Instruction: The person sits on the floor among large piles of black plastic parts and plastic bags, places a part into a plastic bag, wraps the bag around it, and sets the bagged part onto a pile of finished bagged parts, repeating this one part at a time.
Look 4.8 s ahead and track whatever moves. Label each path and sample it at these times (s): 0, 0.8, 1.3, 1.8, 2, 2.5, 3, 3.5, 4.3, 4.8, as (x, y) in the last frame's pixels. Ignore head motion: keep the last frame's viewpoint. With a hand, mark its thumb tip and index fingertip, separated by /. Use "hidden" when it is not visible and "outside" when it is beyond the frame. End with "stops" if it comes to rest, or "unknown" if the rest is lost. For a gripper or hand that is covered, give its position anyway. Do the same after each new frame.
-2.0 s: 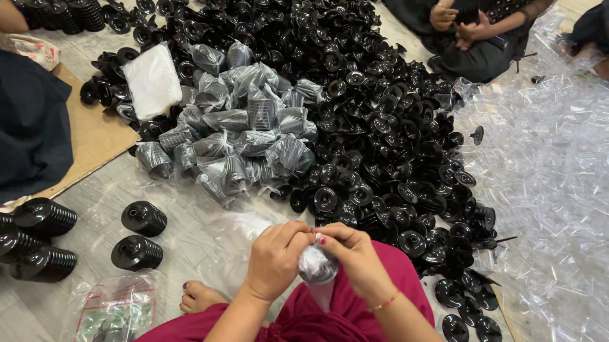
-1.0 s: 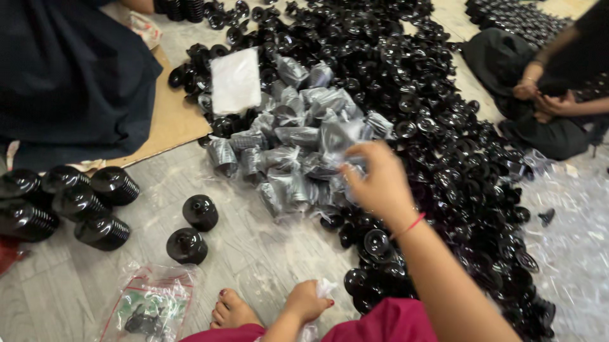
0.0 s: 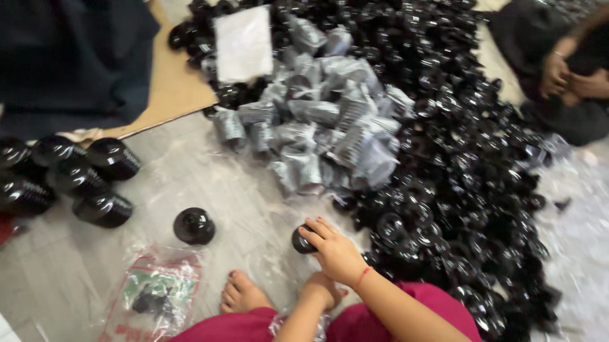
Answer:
stack of black plastic discs: (305, 238) hidden hidden hidden hidden hidden hidden (315, 251) (339, 303) (377, 223)
bunch of thin translucent bags: (297, 325) (340, 276) (351, 285) (342, 289) (343, 289) (341, 287) (321, 296) (291, 316) (296, 285) (293, 260)
small clear plastic bag: hidden hidden hidden hidden hidden hidden (363, 271) (333, 260) (343, 292) (376, 218)
left hand: (348, 293)/(330, 280) (331, 218)/(346, 205) (353, 236)/(364, 215) (345, 230)/(344, 230) (345, 234)/(345, 227) (338, 230)/(335, 223) (323, 223)/(330, 239) (300, 249)/(291, 244) (328, 231)/(328, 237) (357, 210)/(363, 190)
right hand: (315, 256)/(301, 230) (339, 271)/(326, 281) (373, 237)/(370, 233) (379, 241)/(378, 236) (381, 232)/(375, 231) (382, 235)/(377, 227) (412, 228)/(404, 243) (339, 249)/(344, 252) (370, 246)/(360, 257) (399, 223)/(400, 215)

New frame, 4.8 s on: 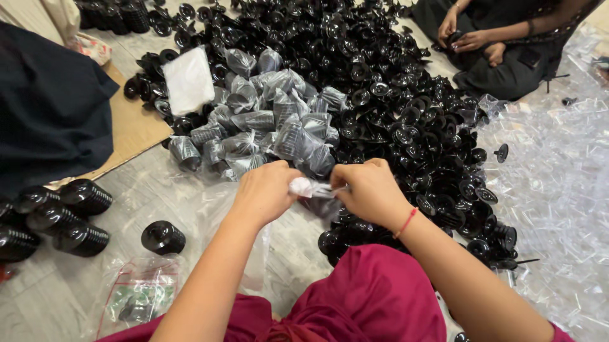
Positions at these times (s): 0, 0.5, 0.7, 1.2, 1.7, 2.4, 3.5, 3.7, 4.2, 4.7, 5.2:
stack of black plastic discs: (319, 199) (313, 194) (307, 223) (318, 226) (313, 218) (325, 226) (322, 222) (322, 223) (314, 216) stops
bunch of thin translucent bags: (252, 247) (244, 249) (245, 244) (250, 256) (287, 253) (287, 266) (282, 267) (280, 263) (244, 188) (228, 184) (231, 190)
small clear plastic bag: (319, 196) (312, 191) (309, 216) (319, 223) (313, 216) (327, 230) (324, 227) (325, 230) (315, 214) stops
left hand: (300, 192)/(302, 175) (290, 199)/(286, 187) (293, 202)/(283, 194) (295, 205)/(296, 200) (306, 183)/(311, 183) (316, 205)/(322, 198) (306, 204)/(306, 197) (311, 199)/(311, 191) (305, 200)/(308, 192) (304, 198)/(309, 190) (310, 198)/(312, 194)
right hand: (340, 196)/(339, 189) (326, 188)/(333, 188) (332, 202)/(326, 192) (338, 212)/(331, 215) (326, 184)/(327, 183) (312, 196)/(307, 194) (317, 214)/(309, 199) (314, 203)/(314, 201) (321, 194)/(306, 186) (323, 194)/(311, 187) (324, 196)/(313, 187)

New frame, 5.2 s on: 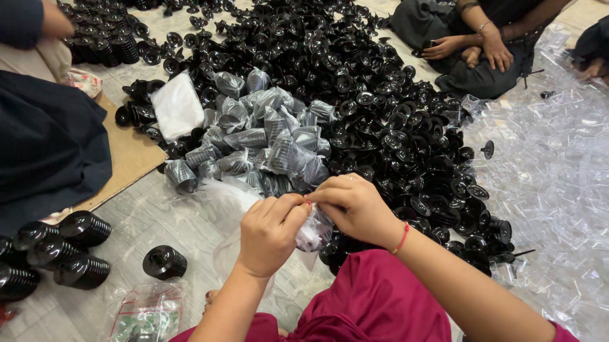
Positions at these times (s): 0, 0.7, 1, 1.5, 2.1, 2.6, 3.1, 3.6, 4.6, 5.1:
stack of black plastic discs: (313, 231) (305, 232) (308, 233) (315, 243) (312, 240) (316, 234) (314, 232) (308, 195) (306, 166) (306, 166)
bunch of thin translucent bags: (228, 209) (273, 271) (273, 274) (273, 279) (280, 275) (275, 263) (247, 197) (279, 264) (303, 253) (309, 283)
small clear plastic bag: (313, 229) (308, 236) (310, 234) (318, 245) (315, 244) (319, 239) (314, 236) (308, 193) (306, 166) (306, 166)
left hand: (305, 211)/(306, 206) (291, 201)/(296, 208) (299, 212)/(306, 210) (306, 221)/(312, 219) (297, 210)/(297, 206) (305, 215)/(301, 203) (299, 210)/(299, 200) (282, 210)/(275, 205) (276, 205)/(274, 192) (284, 248)/(288, 250)
right hand: (319, 207)/(307, 199) (320, 206)/(316, 204) (319, 213)/(318, 209) (314, 212)/(297, 203) (317, 213)/(314, 205) (313, 226)/(313, 218) (317, 202)/(307, 198) (309, 172)/(314, 170) (298, 257)/(292, 257) (295, 255)/(287, 246)

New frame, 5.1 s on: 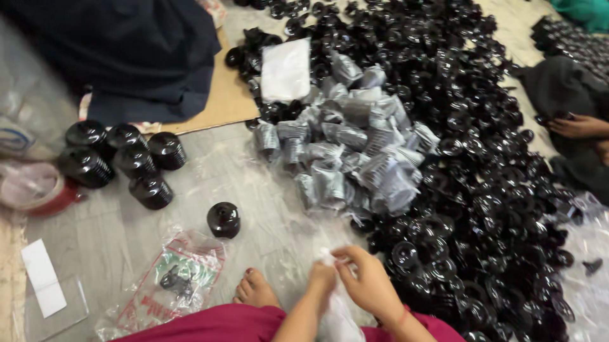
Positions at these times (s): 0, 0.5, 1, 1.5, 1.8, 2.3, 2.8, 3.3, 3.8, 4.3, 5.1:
stack of black plastic discs: (224, 219) (241, 220) (349, 243) (361, 247) stops
stack of black plastic discs: (151, 191) (151, 191) (151, 191) (152, 190) (202, 196) (312, 240) (312, 240) (323, 244) hidden hidden (345, 250)
stack of black plastic discs: (135, 161) (135, 161) (135, 161) (135, 161) (135, 161) (135, 161) (163, 174) (279, 219) (288, 235) (300, 237) (318, 245)
stack of black plastic discs: (167, 151) (167, 151) (167, 151) (167, 151) (167, 151) (167, 151) (167, 151) (167, 151) (221, 180) (263, 202) (284, 273)
stack of black plastic discs: (125, 139) (125, 139) (125, 139) (125, 139) (125, 139) (125, 139) (125, 139) (125, 139) (125, 139) (125, 139) (144, 149)
stack of black plastic discs: (88, 138) (88, 138) (88, 138) (88, 138) (88, 138) (88, 138) (88, 138) (88, 138) (88, 138) (88, 138) (107, 136)
bunch of thin translucent bags: (336, 304) (330, 307) (325, 310) (63, 255) (141, 256) (117, 204) (125, 223) (208, 246) (143, 178) (193, 231) (41, 195)
left hand: (323, 254)/(325, 257) (257, 281)/(249, 279) (340, 256)/(329, 254) (158, 188)/(127, 191) (217, 185)/(210, 201) (208, 186)/(198, 168) (172, 165)/(151, 153) (283, 235)/(277, 209) (209, 149)/(208, 132) (264, 212)/(265, 195) (159, 166)/(134, 134)
right hand: (339, 272)/(333, 257) (264, 234)/(239, 214) (355, 257)/(352, 227) (251, 259)/(247, 262) (248, 256)/(246, 262) (257, 266)/(253, 268) (310, 272)/(311, 254) (310, 258)/(309, 243) (305, 269)/(306, 231) (310, 257)/(300, 240) (320, 271)/(315, 245)

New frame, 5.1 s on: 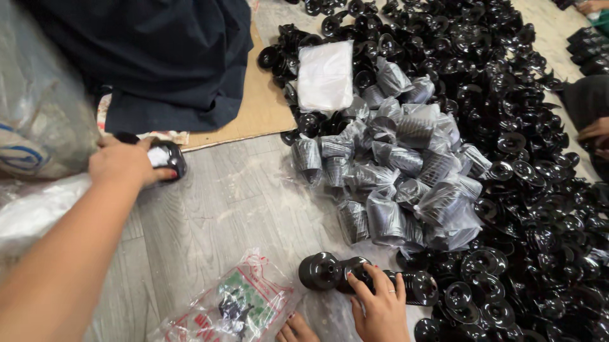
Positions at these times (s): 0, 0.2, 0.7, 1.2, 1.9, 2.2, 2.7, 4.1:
stack of black plastic discs: (418, 288) (418, 288) (418, 288) (418, 288) (418, 288) (418, 288) (418, 288) (377, 330)
stack of black plastic discs: (320, 272) (320, 272) (320, 272) (320, 272) (320, 272) (320, 272) (320, 272) (340, 283)
stack of black plastic discs: (167, 160) (213, 183) (328, 258) (337, 264) stops
stack of black plastic discs: (125, 143) (182, 163) (303, 225) (321, 225) stops
stack of black plastic discs: (104, 184) (104, 184) (104, 184) (120, 193) (248, 222) (297, 263) (303, 278) (303, 278)
bunch of thin translucent bags: (48, 209) (85, 220) (214, 253) (37, 195) (155, 230) (206, 245) hidden (243, 302)
left hand: (180, 177)/(152, 139) (214, 204)/(202, 166) (302, 274)/(320, 224) (118, 196)/(114, 150) (236, 233)/(244, 217) (271, 280)/(295, 241) (194, 294)/(205, 258) (310, 281)/(332, 257)
right hand: (354, 302)/(350, 274) (351, 302)/(347, 273) (350, 302)/(347, 270) (334, 309)/(334, 257) (322, 328)/(317, 295) (325, 328)/(320, 294) outside/(356, 318) (347, 335)/(347, 304)

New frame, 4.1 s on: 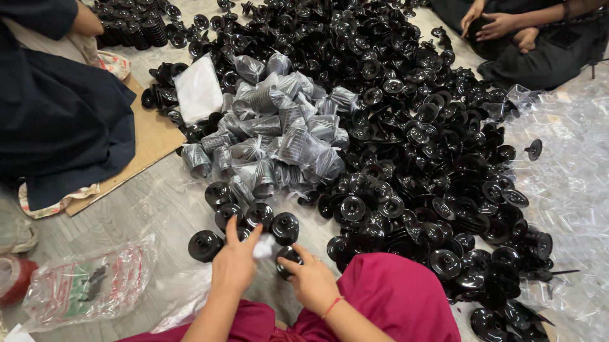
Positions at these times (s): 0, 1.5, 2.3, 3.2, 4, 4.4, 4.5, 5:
stack of black plastic discs: (288, 261) hidden hidden (304, 268) (324, 243) (316, 220) (314, 225) (326, 141)
bunch of thin translucent bags: (190, 290) (307, 291) (290, 327) (284, 319) (219, 249) (275, 264) (266, 269) (282, 252)
small clear plastic bag: hidden (317, 251) (333, 296) (310, 287) (328, 234) (321, 214) (319, 220) (341, 126)
left hand: (248, 253)/(259, 227) (293, 233)/(288, 219) (287, 260)/(289, 262) (296, 249)/(294, 252) (308, 213)/(307, 191) (302, 201)/(302, 183) (304, 203)/(305, 191) (293, 178)/(293, 179)
right hand: (289, 280)/(279, 256) (341, 226)/(337, 218) (336, 251)/(339, 250) (317, 244)/(310, 248) (341, 212)/(342, 205) (333, 210)/(339, 205) (334, 209)/(339, 205) (342, 171)/(341, 174)

